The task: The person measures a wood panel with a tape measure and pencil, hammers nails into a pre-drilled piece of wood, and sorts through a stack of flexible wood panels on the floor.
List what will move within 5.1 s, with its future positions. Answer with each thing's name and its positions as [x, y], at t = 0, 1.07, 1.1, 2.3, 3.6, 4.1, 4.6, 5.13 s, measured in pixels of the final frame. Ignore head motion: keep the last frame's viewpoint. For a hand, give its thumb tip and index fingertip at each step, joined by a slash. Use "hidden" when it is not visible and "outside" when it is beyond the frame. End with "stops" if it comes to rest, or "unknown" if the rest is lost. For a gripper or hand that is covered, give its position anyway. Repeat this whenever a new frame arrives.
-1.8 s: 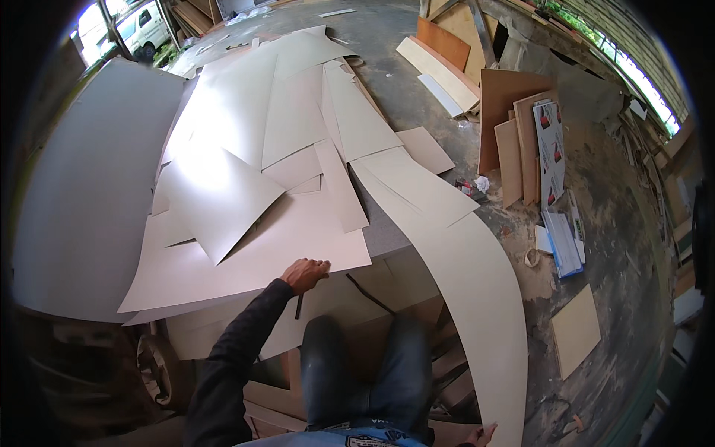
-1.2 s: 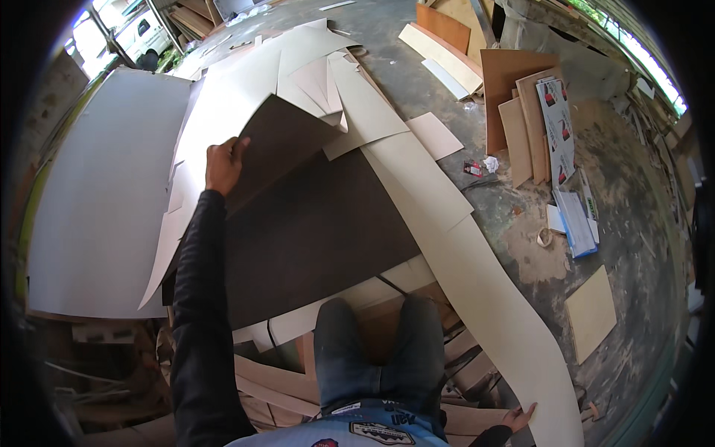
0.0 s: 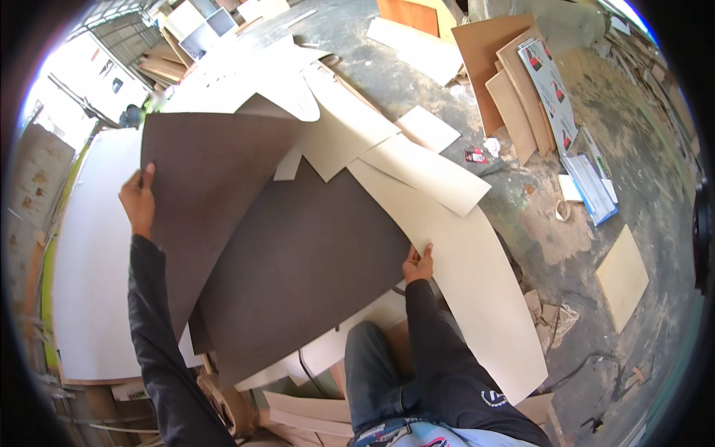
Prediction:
long cream laminate strip: [467, 268] [497, 292] [497, 292] [497, 292] [458, 298] [461, 294] [462, 288] [446, 274]
large pink laminate sheet with dark underside: [207, 184] [293, 254] [289, 256] [319, 278] [309, 281] [324, 272] [324, 270] [321, 277]
left hand: [153, 162]/[145, 187] [291, 299]/[290, 301] [290, 301]/[289, 303] [346, 321]/[343, 319] [300, 330]/[308, 331] [308, 331]/[309, 329] [312, 327]/[317, 330] [308, 331]/[314, 334]
right hand: [435, 247]/[427, 243] [368, 162]/[368, 167] [366, 163]/[367, 170] [467, 282]/[469, 281] [506, 287]/[508, 290] [480, 245]/[484, 250] [501, 285]/[508, 289] [473, 264]/[475, 261]

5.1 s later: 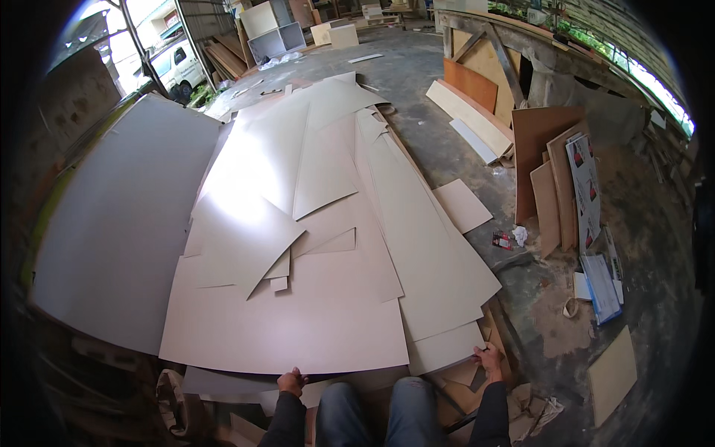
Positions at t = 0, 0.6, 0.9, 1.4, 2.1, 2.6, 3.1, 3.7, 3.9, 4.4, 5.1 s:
long cream laminate strip: [445, 348] [452, 328] [462, 323] [462, 323] [462, 323] [462, 323] hidden hidden hidden hidden hidden
large pink laminate sheet with dark underside: [318, 318] [313, 318] [325, 333] [335, 332] [332, 348] [332, 348] [332, 348] [332, 348] [332, 348] [332, 348] hidden
wide glossy cream laminate sheet: [338, 101] [338, 101] [338, 101] [338, 101] [338, 101] [338, 101] [338, 101] [338, 101] [338, 101] [338, 101] [335, 84]
left hand: [292, 367]/[297, 371] [303, 367]/[302, 369] [322, 387]/[321, 387] [349, 376]/[349, 371] [326, 446]/outside outside [508, 273]/[492, 279] [459, 233]/[455, 244] [404, 89]/[404, 96] [378, 65]/[381, 69] [371, 106]/[374, 111]
right hand: [473, 344]/[477, 342] [469, 317]/[467, 321] [457, 338]/[447, 339] [457, 335]/[458, 326] [486, 445]/outside [590, 405]/[586, 408] [641, 274]/[638, 275] [531, 124]/[529, 131] [484, 92]/[483, 99] [432, 53]/[432, 56] [388, 99]/[389, 101]

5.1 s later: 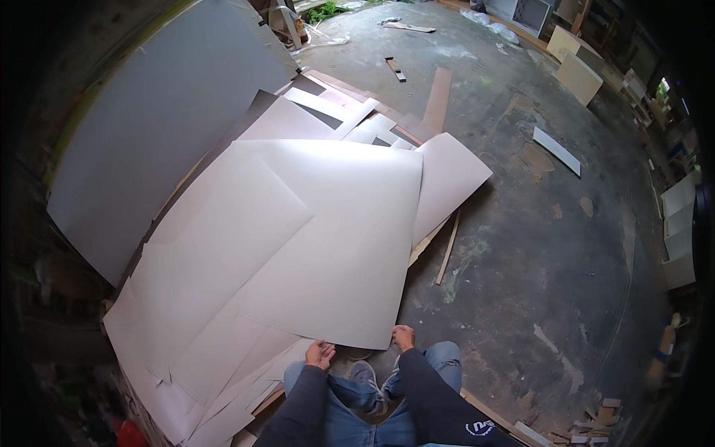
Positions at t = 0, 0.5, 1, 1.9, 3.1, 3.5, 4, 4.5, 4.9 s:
large pink laminate sheet with dark underside: hidden hidden hidden hidden [315, 293] [301, 282] [255, 285] [255, 280] [243, 302]
wide glossy cream laminate sheet: [341, 240] [327, 247] [317, 216] [306, 245] stops
long pale pink laminate strip: [447, 179] [447, 179] [447, 179] [346, 266] [311, 262] [296, 268] hidden hidden hidden
left hand: [314, 346]/[318, 346] [326, 333]/[330, 337] [313, 256]/[317, 255] [299, 340]/[282, 327] [295, 331]/[292, 318] [278, 325]/[275, 319] [247, 314]/[247, 312] [269, 332]/[261, 327] [275, 329]/[263, 318]
right hand: [387, 330]/[387, 331] [382, 299]/[388, 300] [385, 208]/[388, 200] [359, 283]/[360, 285] [324, 236]/[331, 243] [363, 265]/[354, 266] [275, 250]/[265, 256] [264, 254]/[265, 258] [263, 250]/[261, 257]

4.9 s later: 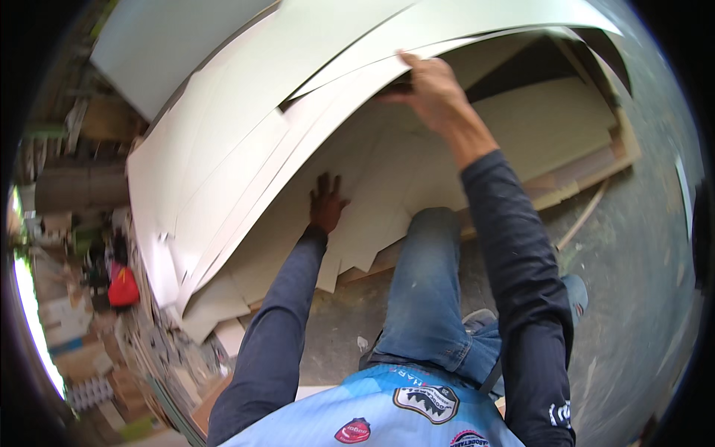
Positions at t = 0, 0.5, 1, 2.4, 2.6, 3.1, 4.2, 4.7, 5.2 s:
large pink laminate sheet with dark underside: [318, 129] [312, 148] [323, 134] [302, 190] [306, 187] [310, 187] [372, 139] [369, 145] [305, 141]
small rectangular cream laminate offcut: hidden [391, 192] [381, 226] [370, 230] [368, 240] [431, 237] hidden hidden hidden
left hand: [345, 199]/[336, 176] [351, 164]/[344, 148] [348, 231]/[353, 206] [406, 234]/[406, 223] [392, 232]/[388, 216] [469, 212]/[468, 208] [401, 231]/[398, 198] [408, 222]/[423, 198] [327, 92]/[353, 86]
right hand: [403, 50]/[390, 64] [416, 55]/[405, 67] [413, 57]/[397, 68] [421, 75]/[410, 83] [421, 78]/[407, 85] [432, 84]/[419, 90] [423, 97]/[418, 105] [421, 101]/[416, 108] [391, 59]/[384, 81]

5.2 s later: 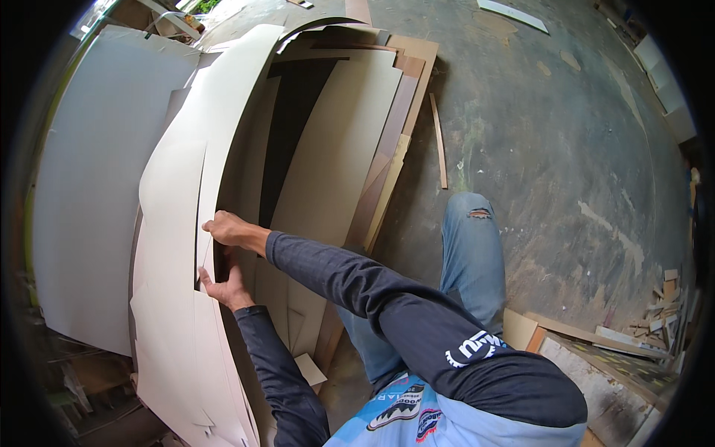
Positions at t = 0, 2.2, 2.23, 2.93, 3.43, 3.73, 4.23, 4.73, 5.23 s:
large pink laminate sheet with dark underside: [212, 307] [245, 214] [245, 213] [248, 206] [231, 234] [229, 249] [309, 239] [315, 248] [320, 239]
long beige laminate panel: [251, 179] hidden hidden [290, 208] [300, 175] [300, 175] [300, 175] [367, 100] [395, 94]
left hand: [200, 268]/[211, 249] [217, 290]/[220, 275] [216, 290]/[220, 275] [223, 292]/[228, 277] [219, 282]/[228, 272] [218, 301]/[231, 288] [263, 312]/[262, 303] [285, 300]/[285, 298] [289, 294]/[290, 290]
right hand: [203, 226]/[216, 236] [258, 211]/[265, 211] [258, 212]/[265, 212] [285, 254]/[291, 253] [358, 105]/[359, 104] [389, 54]/[396, 57] [344, 71]/[345, 65] [347, 72]/[350, 74] [377, 76]/[388, 81]

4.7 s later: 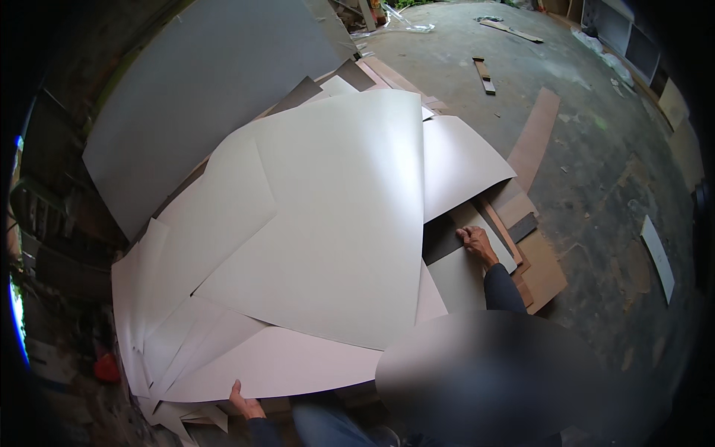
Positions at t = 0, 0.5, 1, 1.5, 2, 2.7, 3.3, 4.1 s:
large pink laminate sheet with dark underside: [290, 363] [300, 359] [301, 339] [252, 312] [194, 349] [298, 345] [302, 347] [305, 348]
long beige laminate panel: [449, 277] [468, 313] [410, 353] [362, 350] [362, 350] [451, 339] [455, 286] [461, 280]
left hand: [236, 383]/[239, 377] [243, 380]/[247, 375] [239, 376]/[228, 361] [197, 348]/[201, 349] [191, 347]/[194, 342] [285, 374]/[272, 364] [280, 375]/[273, 365] [288, 385]/[277, 374]
right hand: [458, 230]/[460, 232] [474, 276]/[480, 287] [469, 301]/[480, 289] [394, 252]/[360, 238] [328, 184]/[296, 174] [490, 360]/[498, 362] [449, 317]/[457, 315] [446, 329]/[450, 332]

